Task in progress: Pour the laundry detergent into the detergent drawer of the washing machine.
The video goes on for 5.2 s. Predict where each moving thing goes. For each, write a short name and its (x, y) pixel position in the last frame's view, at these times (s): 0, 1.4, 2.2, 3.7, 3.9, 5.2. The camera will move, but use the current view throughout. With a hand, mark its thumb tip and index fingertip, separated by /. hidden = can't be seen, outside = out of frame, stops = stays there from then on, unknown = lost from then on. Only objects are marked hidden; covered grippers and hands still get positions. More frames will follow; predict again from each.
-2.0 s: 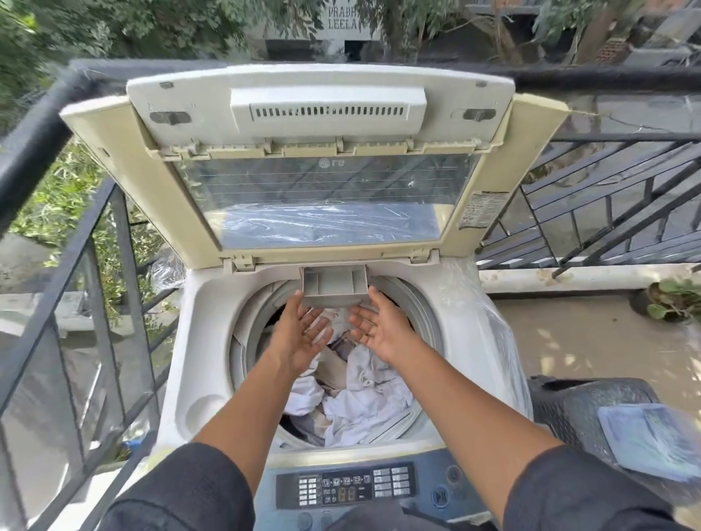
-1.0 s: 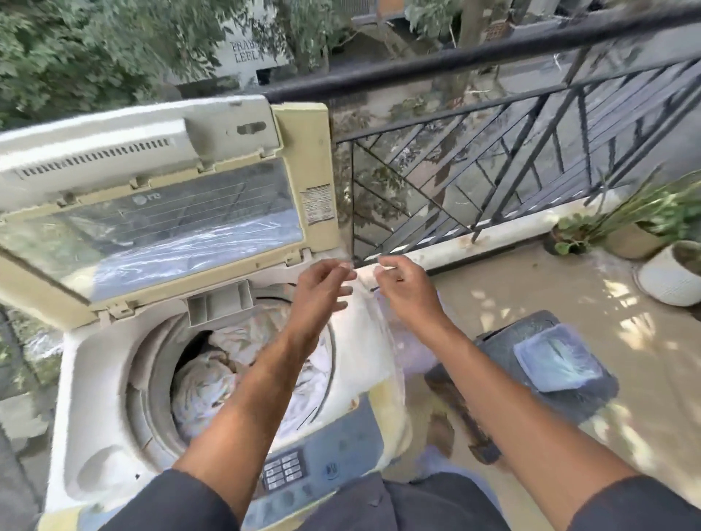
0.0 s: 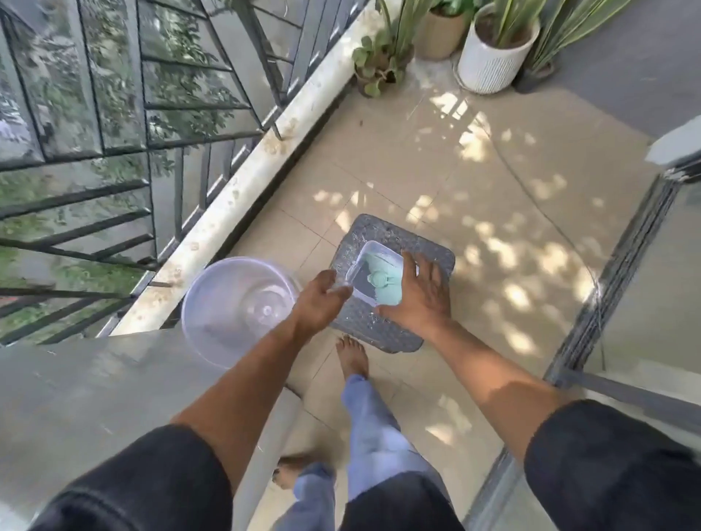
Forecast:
clear plastic detergent container: (378, 276) (255, 297) outside outside outside outside
small green scoop: (380, 278) (206, 350) outside outside outside outside
left hand: (352, 286)/(342, 283) (137, 364)/(161, 333) outside outside outside outside
right hand: (373, 312)/(406, 256) (244, 404)/(242, 284) outside outside outside outside

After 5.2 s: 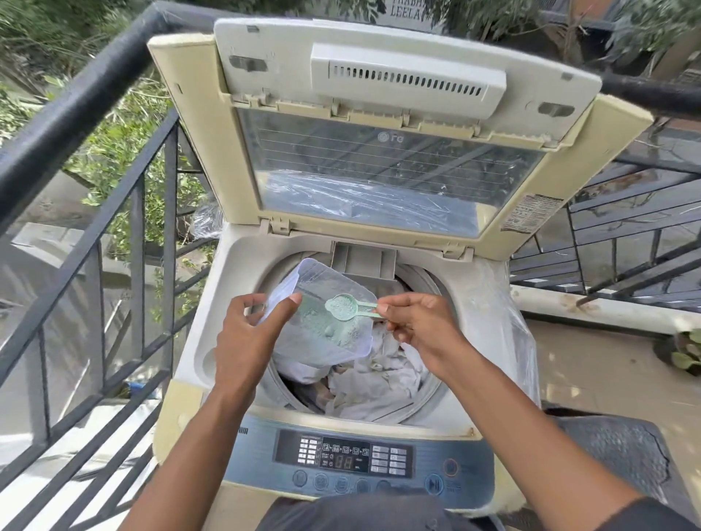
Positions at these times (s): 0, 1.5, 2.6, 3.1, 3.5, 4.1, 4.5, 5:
clear plastic detergent container: (318, 314) (312, 317) (317, 320) (318, 333) (320, 346) (319, 343) (318, 333) (316, 319)
small green scoop: (350, 308) (350, 255) (371, 252) (321, 314) (318, 324) (329, 342) (330, 345) (336, 320)
left hand: (299, 293)/(271, 298) (294, 301)/(262, 302) (297, 304)/(269, 302) (301, 305)/(277, 305) (315, 309)/(285, 306) (314, 308)/(274, 311) (309, 308)/(274, 308) (301, 301)/(268, 301)
right hand: (377, 313)/(378, 308) (361, 253)/(358, 249) (399, 269)/(385, 267) (350, 318)/(336, 317) (354, 327)/(340, 334) (353, 345)/(336, 345) (342, 345)/(341, 341) (364, 321)/(364, 318)

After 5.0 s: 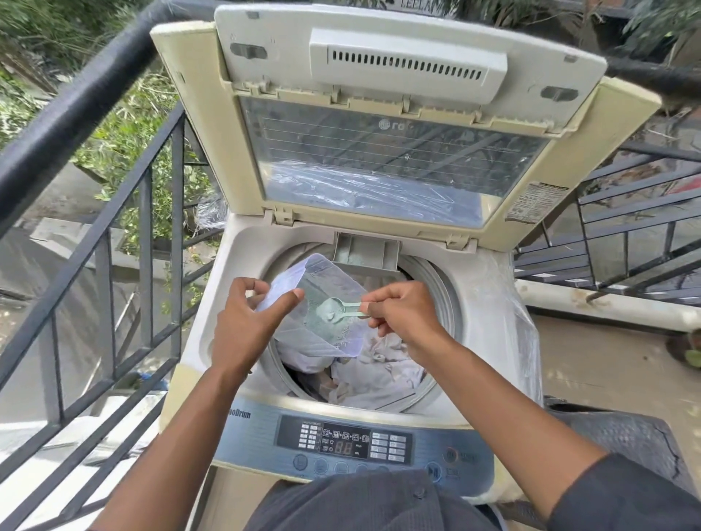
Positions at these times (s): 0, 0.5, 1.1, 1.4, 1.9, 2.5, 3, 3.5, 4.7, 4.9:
clear plastic detergent container: (318, 308) (323, 300) (328, 301) (326, 302) (327, 303) (327, 303) (324, 303) (327, 311) (441, 308) (512, 310)
small green scoop: (337, 310) (369, 267) (377, 251) (381, 245) (395, 247) (372, 247) (383, 249) (365, 303) (499, 351) (613, 363)
left hand: (303, 290)/(271, 289) (301, 281)/(272, 284) (307, 283)/(280, 282) (307, 284)/(279, 284) (307, 285)/(279, 285) (307, 286)/(279, 286) (302, 286)/(274, 289) (308, 294)/(286, 298) (421, 297)/(432, 309) (509, 295)/(501, 329)
right hand: (365, 311)/(366, 307) (395, 278)/(397, 275) (401, 255)/(400, 250) (403, 250)/(398, 244) (412, 254)/(407, 248) (392, 256)/(385, 249) (407, 261)/(398, 256) (390, 301)/(389, 294) (474, 368)/(525, 300) (552, 389)/(615, 310)

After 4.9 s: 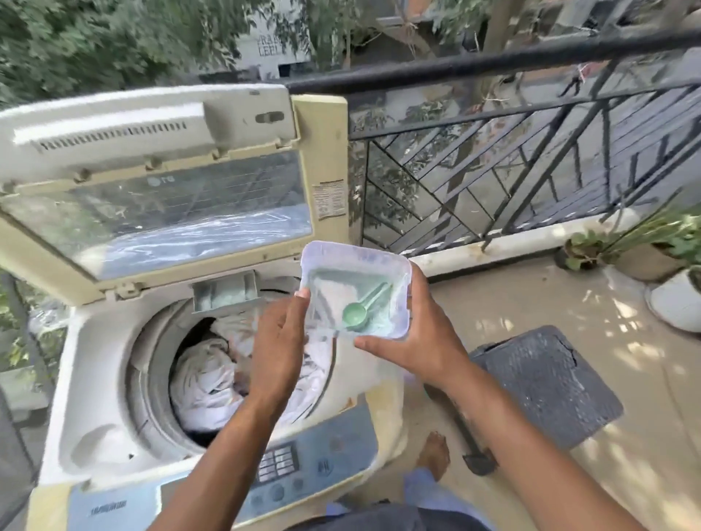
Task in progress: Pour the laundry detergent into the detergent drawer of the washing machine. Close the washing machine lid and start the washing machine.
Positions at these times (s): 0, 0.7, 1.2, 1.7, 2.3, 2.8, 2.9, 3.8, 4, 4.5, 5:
clear plastic detergent container: (356, 291) (551, 325) (562, 373) (556, 382) (569, 379) stops
small green scoop: (361, 309) (604, 327) (604, 374) (587, 380) (590, 376) (595, 372) (595, 372) hidden hidden hidden hidden
left hand: (296, 286)/(307, 315) (575, 320)/(555, 297) (591, 366)/(566, 349) (588, 375)/(557, 355) (557, 328)/(549, 312) (403, 284)/(408, 264) (345, 290)/(348, 271) (201, 325)/(207, 322) (205, 321)/(214, 320) (204, 303)/(216, 305) (201, 288)/(217, 297)
right hand: (350, 348)/(389, 263) (585, 346)/(626, 316) (578, 382)/(615, 370) (582, 389)/(605, 388) (593, 330)/(597, 335) (442, 278)/(440, 278) (400, 272)/(393, 273) (261, 309)/(258, 312) (253, 311)/(252, 308) (252, 293)/(255, 297) (249, 280)/(251, 287)

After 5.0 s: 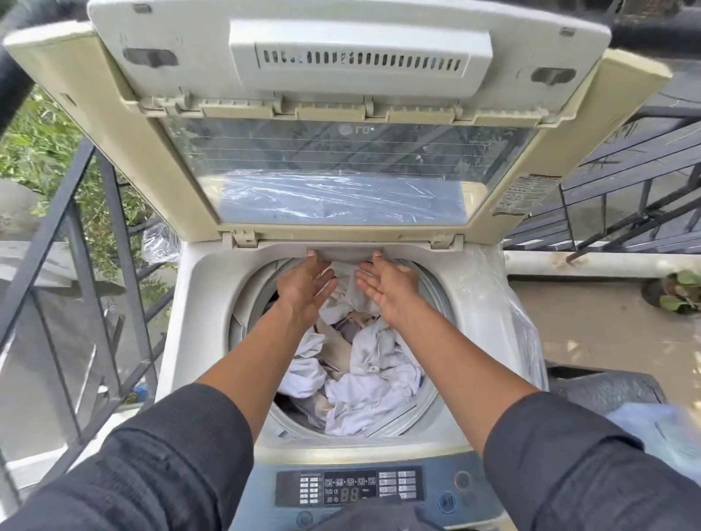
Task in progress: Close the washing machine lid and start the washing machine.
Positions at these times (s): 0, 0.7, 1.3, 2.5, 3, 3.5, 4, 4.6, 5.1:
folding washing machine lid: (342, 137) (342, 137) (343, 148) (349, 223) (350, 338) (349, 362) (344, 358) (341, 368) (341, 368)
left hand: (316, 252)/(326, 263) (325, 267)/(332, 270) outside/(338, 4) (364, 257)/(321, 228) (343, 460)/(325, 431) outside/(331, 466) outside/(329, 432) (343, 505)/(384, 496) (351, 502)/(393, 502)
right hand: (370, 255)/(368, 263) (370, 260)/(370, 264) (408, 67)/(424, 6) (387, 249)/(413, 224) (357, 469)/(389, 434) (363, 488)/(375, 447) (357, 502)/(379, 429) outside/(475, 485) outside/(474, 489)

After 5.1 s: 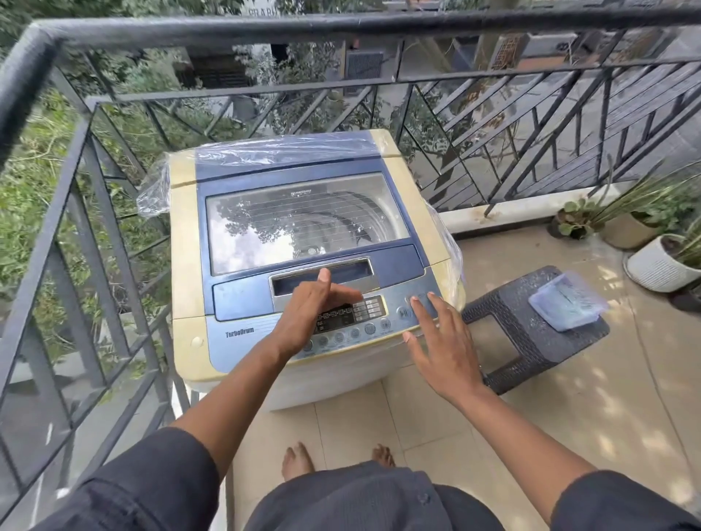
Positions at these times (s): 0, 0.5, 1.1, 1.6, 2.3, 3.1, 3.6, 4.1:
left hand: (327, 267)/(360, 296) (326, 261)/(361, 297) (324, 265)/(361, 297) (330, 267)/(359, 298) (308, 274)/(343, 299) (328, 265)/(361, 299) (320, 255)/(359, 300) (318, 254)/(358, 300)
right hand: (408, 335)/(417, 299) (397, 335)/(416, 297) (392, 334)/(413, 295) (394, 340)/(411, 302) (329, 385)/(331, 341) (326, 390)/(326, 340) (320, 381)/(325, 337) (321, 380)/(327, 334)

